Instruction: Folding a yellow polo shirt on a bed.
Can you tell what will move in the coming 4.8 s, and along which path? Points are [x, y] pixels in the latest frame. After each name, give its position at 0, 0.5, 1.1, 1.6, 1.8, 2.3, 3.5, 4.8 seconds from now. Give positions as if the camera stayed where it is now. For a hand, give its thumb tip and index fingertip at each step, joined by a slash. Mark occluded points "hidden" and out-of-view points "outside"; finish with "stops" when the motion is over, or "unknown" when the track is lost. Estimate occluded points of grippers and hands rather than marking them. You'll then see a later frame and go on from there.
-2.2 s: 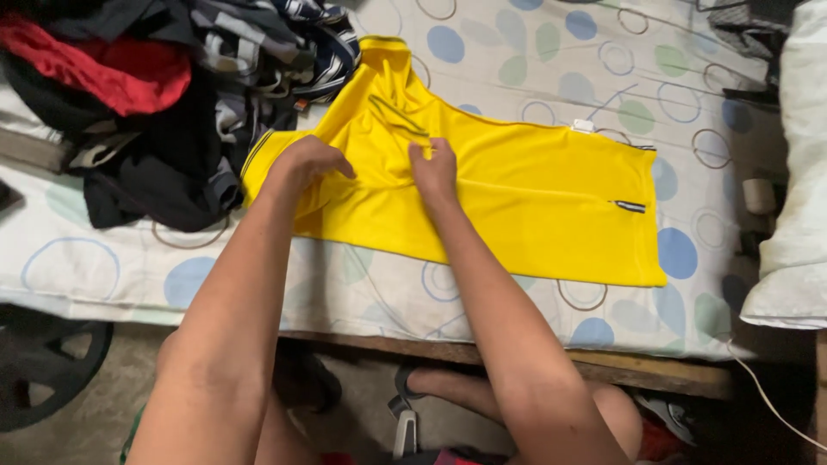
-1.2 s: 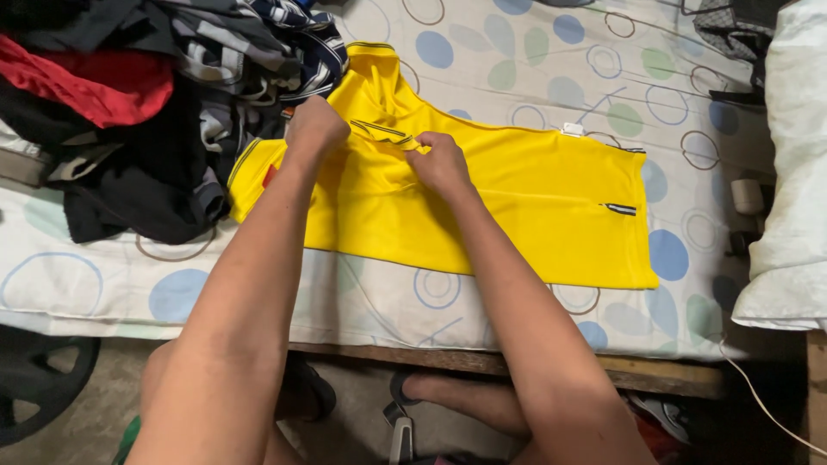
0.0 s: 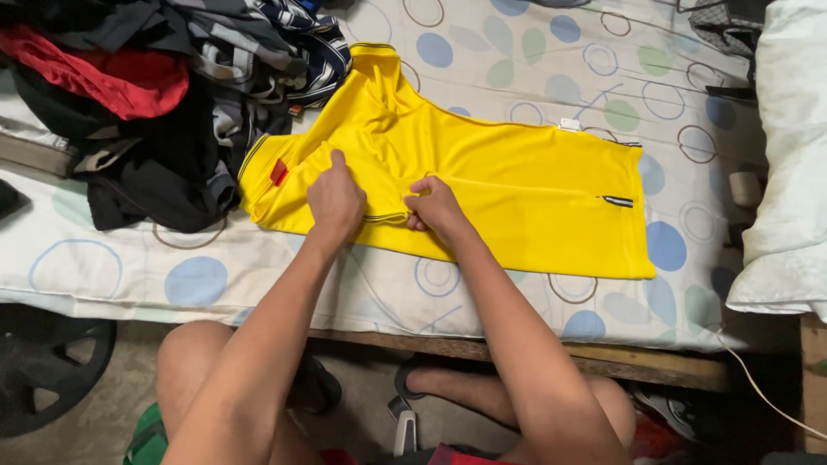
yellow polo shirt: [452, 181] [460, 185] [463, 180] [463, 180] [463, 180] [480, 176] [469, 215] [443, 204]
left hand: [350, 184]/[338, 161] [338, 162]/[310, 149] [383, 194]/[369, 160] [389, 177]/[382, 139] [451, 168]/[454, 134] [486, 148]/[492, 121] [476, 192]/[472, 181] [487, 219]/[478, 185]
right hand: [407, 198]/[412, 190] [413, 181]/[430, 173] [386, 199]/[400, 176] [444, 178]/[458, 160] [489, 163]/[499, 147] [550, 141]/[558, 125] [621, 210]/[616, 212] [550, 225]/[567, 201]

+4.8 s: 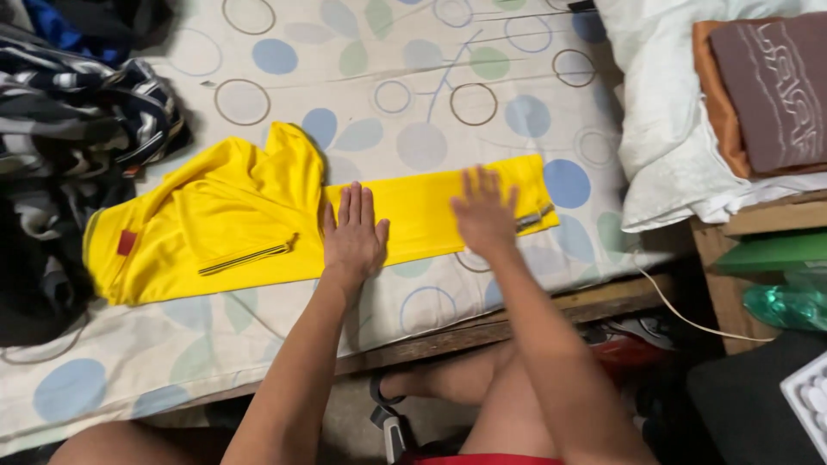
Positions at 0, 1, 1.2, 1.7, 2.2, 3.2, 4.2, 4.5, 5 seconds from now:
yellow polo shirt: [320, 230] [342, 238] [352, 249] [339, 256] [353, 256] [344, 244] [347, 256] stops
left hand: [384, 223]/[364, 190] [186, 195]/[216, 210] [211, 211]/[215, 238] [175, 209]/[173, 229] [190, 204]/[179, 225] [167, 215]/[150, 188] [229, 325]/[218, 304] [223, 334]/[221, 320] [209, 281]/[204, 284]
right hand: [455, 203]/[465, 172] [264, 256]/[248, 238] [296, 305]/[276, 307] [195, 286]/[176, 240] [252, 238]/[256, 217] [252, 217]/[258, 189] [281, 304]/[269, 294] [290, 314]/[280, 297] [286, 282]/[300, 281]

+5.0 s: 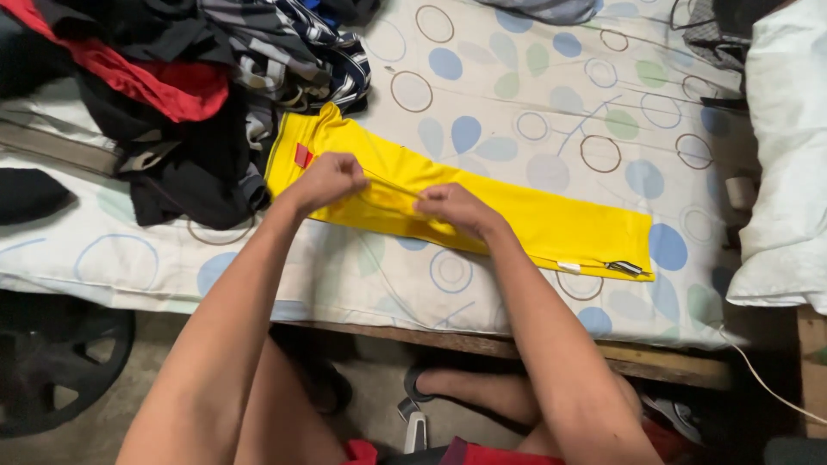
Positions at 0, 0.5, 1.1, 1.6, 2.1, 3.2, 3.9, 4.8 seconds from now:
yellow polo shirt: [452, 209] [454, 198] [460, 208] [453, 205] [453, 205] [419, 193] [391, 186] [372, 181]
left hand: [366, 183]/[357, 185] [371, 159]/[351, 144] [340, 170]/[334, 148] [394, 188]/[387, 155] [457, 215]/[457, 181] [536, 244]/[533, 208] [502, 164]/[509, 182] [457, 187]/[441, 154]
right hand: [416, 208]/[424, 213] [414, 167]/[417, 157] [406, 192]/[419, 180] [400, 195]/[413, 166] [517, 197]/[520, 191] [594, 202]/[627, 197] [482, 190]/[506, 170] [481, 205]/[497, 185]

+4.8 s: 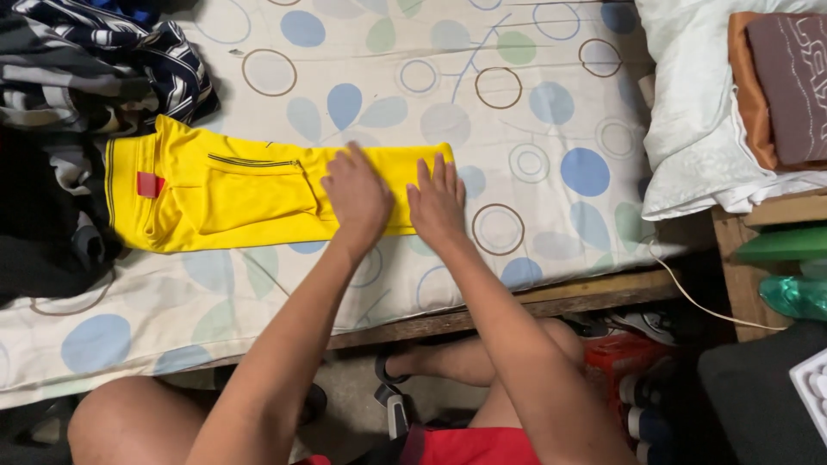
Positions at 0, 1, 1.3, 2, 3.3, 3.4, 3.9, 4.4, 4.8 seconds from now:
yellow polo shirt: [284, 194] [290, 189] [289, 185] [322, 192] [332, 190] [349, 191] [342, 193] [363, 187] [363, 187]
left hand: [376, 177]/[349, 145] [382, 181]/[366, 149] [382, 189]/[382, 155] [448, 123]/[462, 150] [280, 187]/[282, 184] [304, 188]/[304, 185] [281, 183]/[273, 178] [350, 170]/[327, 138] [334, 168]/[311, 136]
right hand: [410, 188]/[424, 162] [418, 184]/[431, 153] [431, 181]/[463, 156] [448, 153]/[462, 155] [391, 196]/[397, 191] [408, 201]/[416, 192] [389, 195]/[426, 146] [360, 173]/[370, 140] [395, 179]/[422, 152]

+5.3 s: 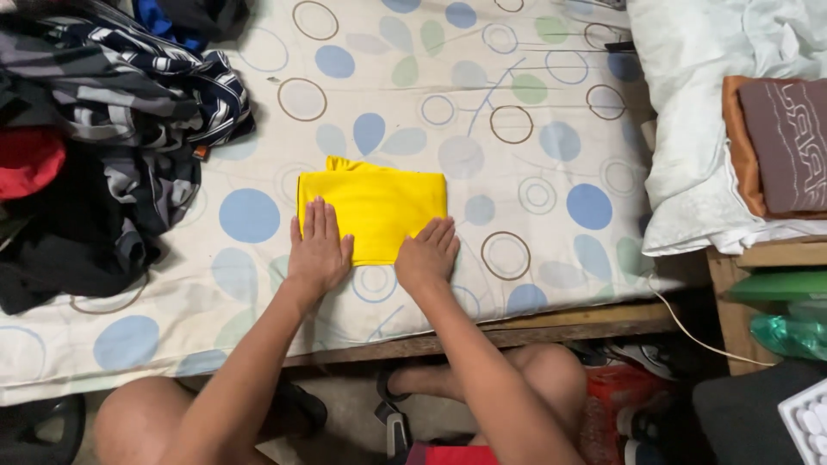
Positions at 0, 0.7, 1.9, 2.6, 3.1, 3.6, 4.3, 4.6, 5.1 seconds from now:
yellow polo shirt: [373, 214] [373, 214] [378, 253] [382, 243] [374, 241] [363, 222] [366, 222] [366, 222] [358, 229]
left hand: [348, 235]/[326, 204] [338, 198]/[317, 170] [349, 259]/[336, 246] [340, 298]/[330, 307] [333, 227]/[313, 216] [315, 179]/[315, 183] [368, 197]/[347, 169] [363, 188]/[343, 162] [332, 197]/[301, 183]
right hand: [408, 240]/[439, 219] [410, 207]/[433, 183] [377, 332]/[358, 298] [418, 299]/[430, 307] [415, 230]/[414, 232] [400, 183]/[400, 189] [373, 196]/[394, 171] [371, 191]/[394, 169] [381, 194]/[410, 184]

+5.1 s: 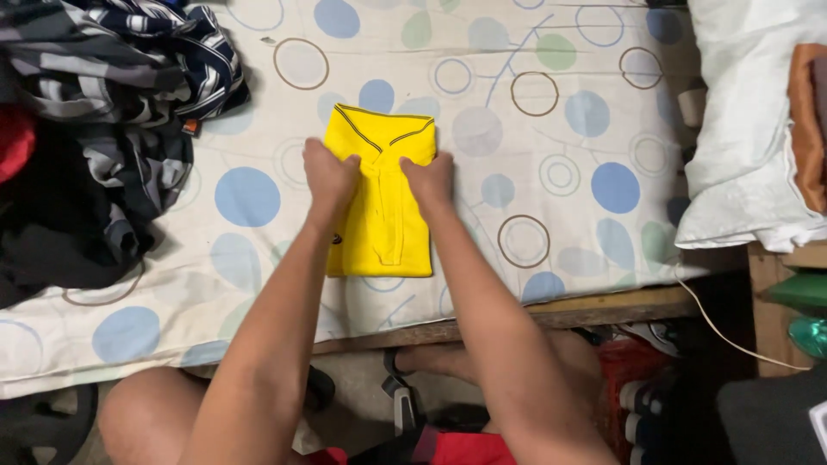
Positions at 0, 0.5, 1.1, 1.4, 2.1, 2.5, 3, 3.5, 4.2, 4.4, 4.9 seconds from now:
yellow polo shirt: [380, 194] [389, 174] [482, 82] [558, 46] [809, 80] outside outside outside outside outside outside
left hand: [354, 157]/[321, 139] [362, 149]/[367, 126] [442, 75]/[444, 38] [506, 41]/outside [752, 52]/[790, 13] outside outside outside outside outside outside
right hand: [407, 157]/[439, 149] [420, 146]/[415, 128] [520, 71]/[523, 42] [603, 38]/[609, 5] outside outside outside outside outside outside outside

